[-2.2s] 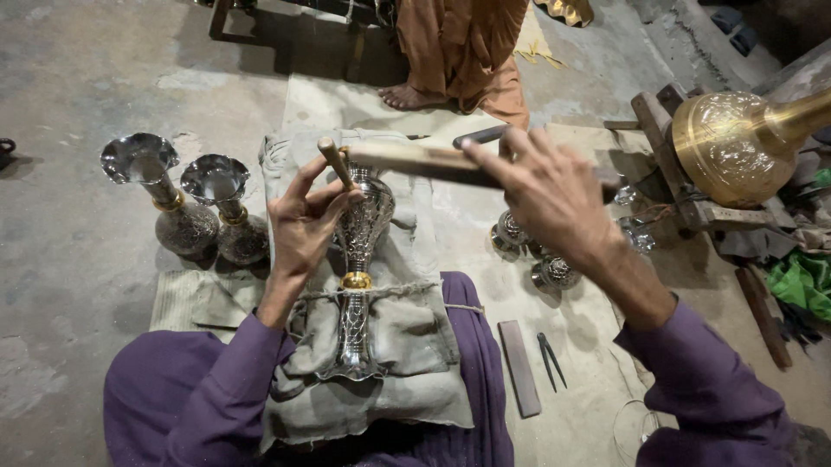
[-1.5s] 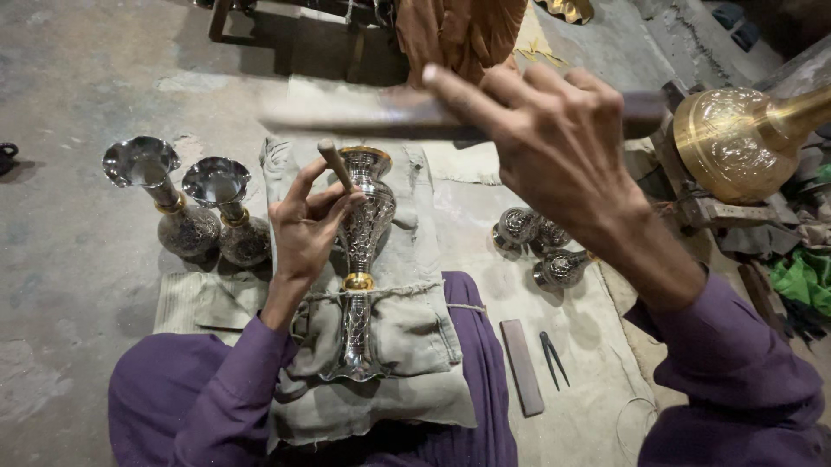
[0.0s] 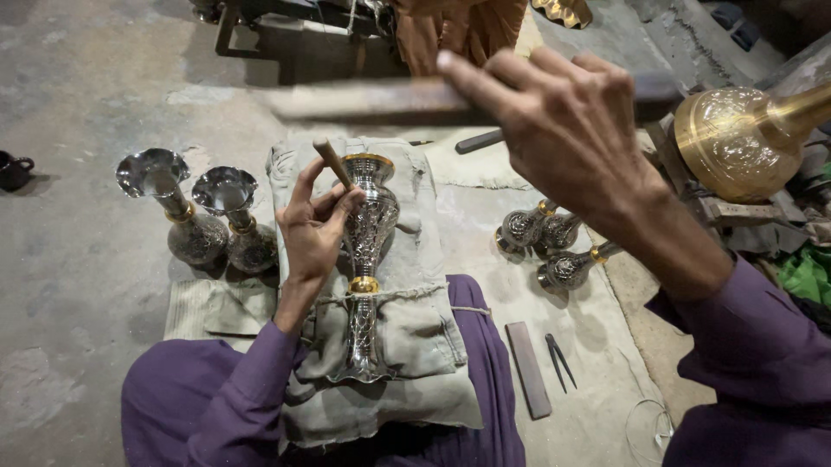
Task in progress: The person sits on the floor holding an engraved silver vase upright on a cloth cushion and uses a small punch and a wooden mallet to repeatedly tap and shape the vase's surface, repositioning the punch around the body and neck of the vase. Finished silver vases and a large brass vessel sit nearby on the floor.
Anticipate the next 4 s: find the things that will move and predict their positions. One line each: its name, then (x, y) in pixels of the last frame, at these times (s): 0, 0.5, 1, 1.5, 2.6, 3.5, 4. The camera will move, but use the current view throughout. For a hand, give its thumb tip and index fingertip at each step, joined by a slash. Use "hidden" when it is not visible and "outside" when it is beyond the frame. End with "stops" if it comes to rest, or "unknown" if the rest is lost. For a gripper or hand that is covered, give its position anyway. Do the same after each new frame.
flat wooden mallet stick: (467, 101) (471, 100) (481, 99) (460, 104) (446, 57) (477, 108) (481, 103)
right hand: (493, 99)/(457, 59) (500, 94)/(467, 62) (503, 94)/(465, 66) (490, 106)/(458, 69) (511, 114)/(481, 43) (491, 106)/(463, 69) (505, 105)/(470, 67)

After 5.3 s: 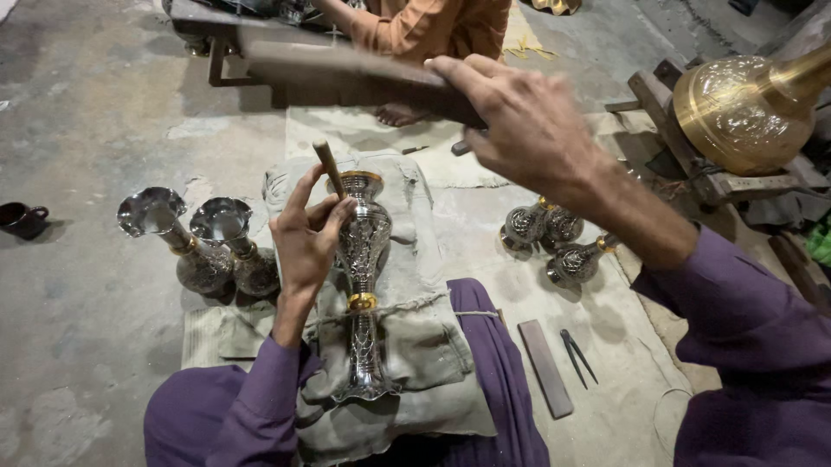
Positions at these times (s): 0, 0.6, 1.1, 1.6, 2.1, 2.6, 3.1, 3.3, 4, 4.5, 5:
small metal punch: (331, 171) (334, 172) (362, 188) (372, 187) (370, 181) (369, 180) (371, 180) (372, 180) (377, 180) (386, 175) (384, 174)
flat wooden mallet stick: (415, 91) (438, 129) (472, 237) (488, 142) (480, 170) (479, 145) (479, 144) (490, 142) (490, 146) (485, 193) (479, 155)
left hand: (350, 201)/(325, 160) (352, 205)/(329, 165) (354, 214)/(365, 166) (359, 216)/(373, 174) (362, 211)/(374, 160) (361, 210)/(372, 165) (362, 208)/(374, 167) (361, 210)/(374, 166) (363, 208)/(377, 167) (376, 208)/(390, 160) (373, 203)/(384, 163)
right hand: (472, 110)/(432, 59) (474, 125)/(436, 93) (418, 307)/(422, 288) (502, 216)/(513, 155) (513, 217)/(509, 159) (521, 203)/(509, 145) (509, 205)/(508, 148) (516, 209)/(511, 153) (509, 216)/(510, 155) (509, 235)/(502, 180) (512, 214)/(501, 157)

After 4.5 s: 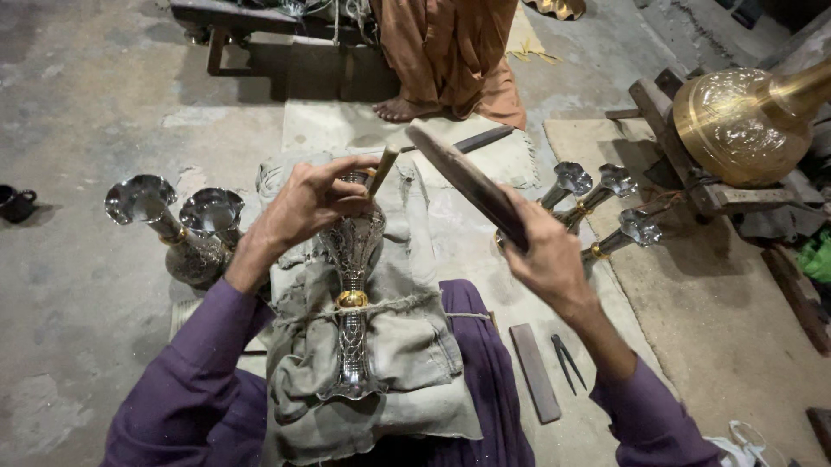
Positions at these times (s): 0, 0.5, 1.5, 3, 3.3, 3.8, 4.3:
flat wooden mallet stick: (480, 195) (476, 157) (487, 131) (474, 191) (483, 184) (474, 195) (491, 158)
right hand: (503, 238)/(498, 182) (507, 216)/(498, 159) (511, 208)/(505, 139) (504, 238)/(512, 176) (501, 240)/(519, 182) (504, 240)/(501, 180) (512, 219)/(519, 163)

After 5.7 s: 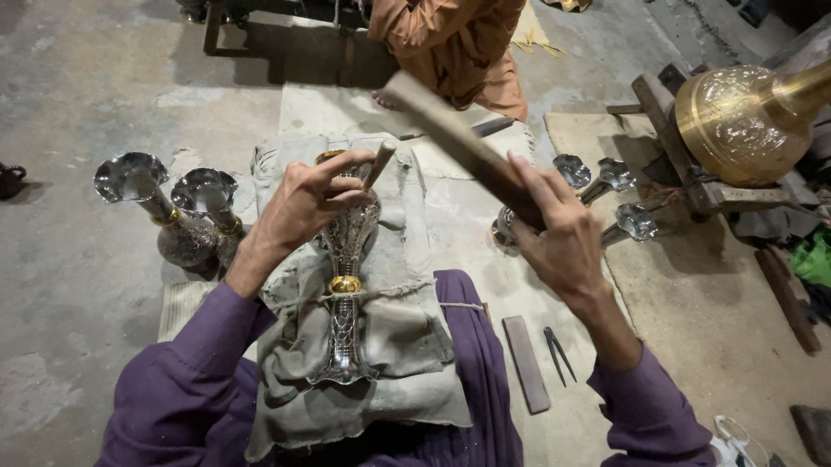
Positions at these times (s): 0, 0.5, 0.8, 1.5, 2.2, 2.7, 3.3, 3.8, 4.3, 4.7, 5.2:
small metal punch: (377, 170) (379, 171) (382, 169) (387, 171) (392, 170) (387, 160) (392, 164) (388, 183) stops
flat wooden mallet stick: (478, 158) (492, 144) (474, 180) (498, 156) (522, 164) (492, 189) (486, 183) (467, 224) (467, 185) (465, 185) (472, 183)
left hand: (367, 198)/(375, 154) (368, 198)/(376, 155) (369, 198)/(381, 156) (371, 202)/(386, 159) (377, 199)/(393, 158) (372, 194)/(386, 147) (377, 195)/(391, 149) (377, 206)/(388, 167) (374, 206)/(380, 164) (376, 205)/(382, 164) (376, 204)/(386, 168)
right hand: (516, 217)/(514, 156) (508, 218)/(512, 157) (504, 222)/(513, 162) (506, 218)/(524, 162) (515, 222)/(530, 166) (526, 229)/(517, 173) (522, 228)/(506, 172) (496, 258)/(476, 201) (519, 217)/(512, 167) (510, 219)/(508, 168) (518, 216)/(508, 169)

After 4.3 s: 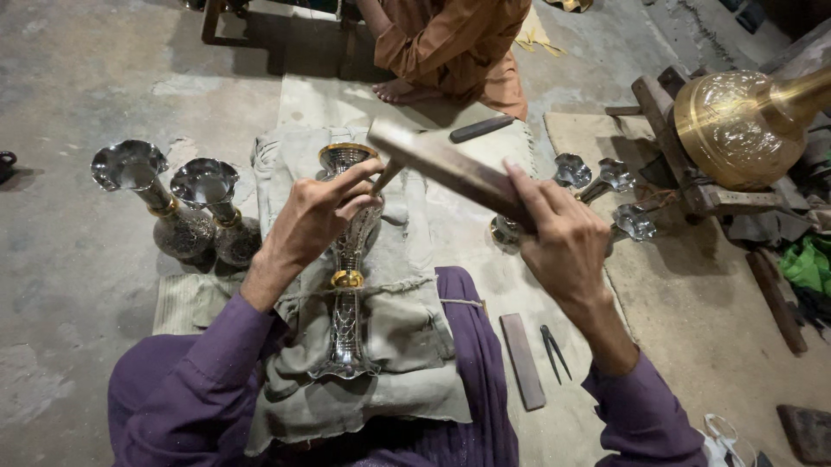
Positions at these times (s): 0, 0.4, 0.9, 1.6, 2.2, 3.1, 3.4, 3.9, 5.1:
small metal punch: (386, 176) (387, 178) (391, 176) (392, 180) (394, 179) (397, 178) (395, 175) (389, 168) (372, 166)
flat wooden mallet stick: (470, 182) (468, 181) (475, 179) (487, 164) (477, 163) (490, 155) (452, 169) (452, 139) (472, 125)
left hand: (376, 201)/(383, 158) (378, 200)/(386, 158) (378, 199)/(389, 162) (380, 203)/(393, 164) (376, 205)/(392, 165) (376, 200)/(394, 162) (376, 200)/(393, 162) (371, 197)/(383, 156) (373, 191)/(367, 151)
right hand: (521, 215)/(516, 164) (512, 217)/(512, 166) (520, 214)/(512, 166) (504, 218)/(507, 170) (503, 208)/(507, 172) (493, 206)/(495, 174) (501, 208)/(502, 169) (488, 204)/(492, 140) (507, 186)/(502, 131)

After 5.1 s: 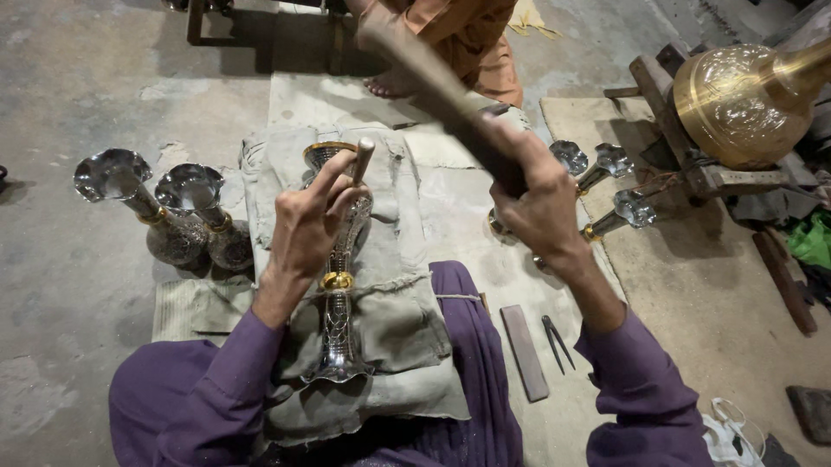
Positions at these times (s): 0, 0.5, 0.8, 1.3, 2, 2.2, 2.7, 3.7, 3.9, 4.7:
flat wooden mallet stick: (461, 117) (442, 132) (470, 102) (468, 116) (450, 139) (444, 148) (443, 134) (466, 86) (442, 135) (450, 131)
right hand: (499, 178)/(491, 122) (489, 159)/(475, 112) (491, 156)/(484, 109) (496, 165)/(494, 134) (503, 176)/(491, 144) (499, 182)/(486, 138) (484, 174)/(477, 146) (484, 153)/(474, 88) (503, 177)/(473, 122) (504, 150)/(474, 105)

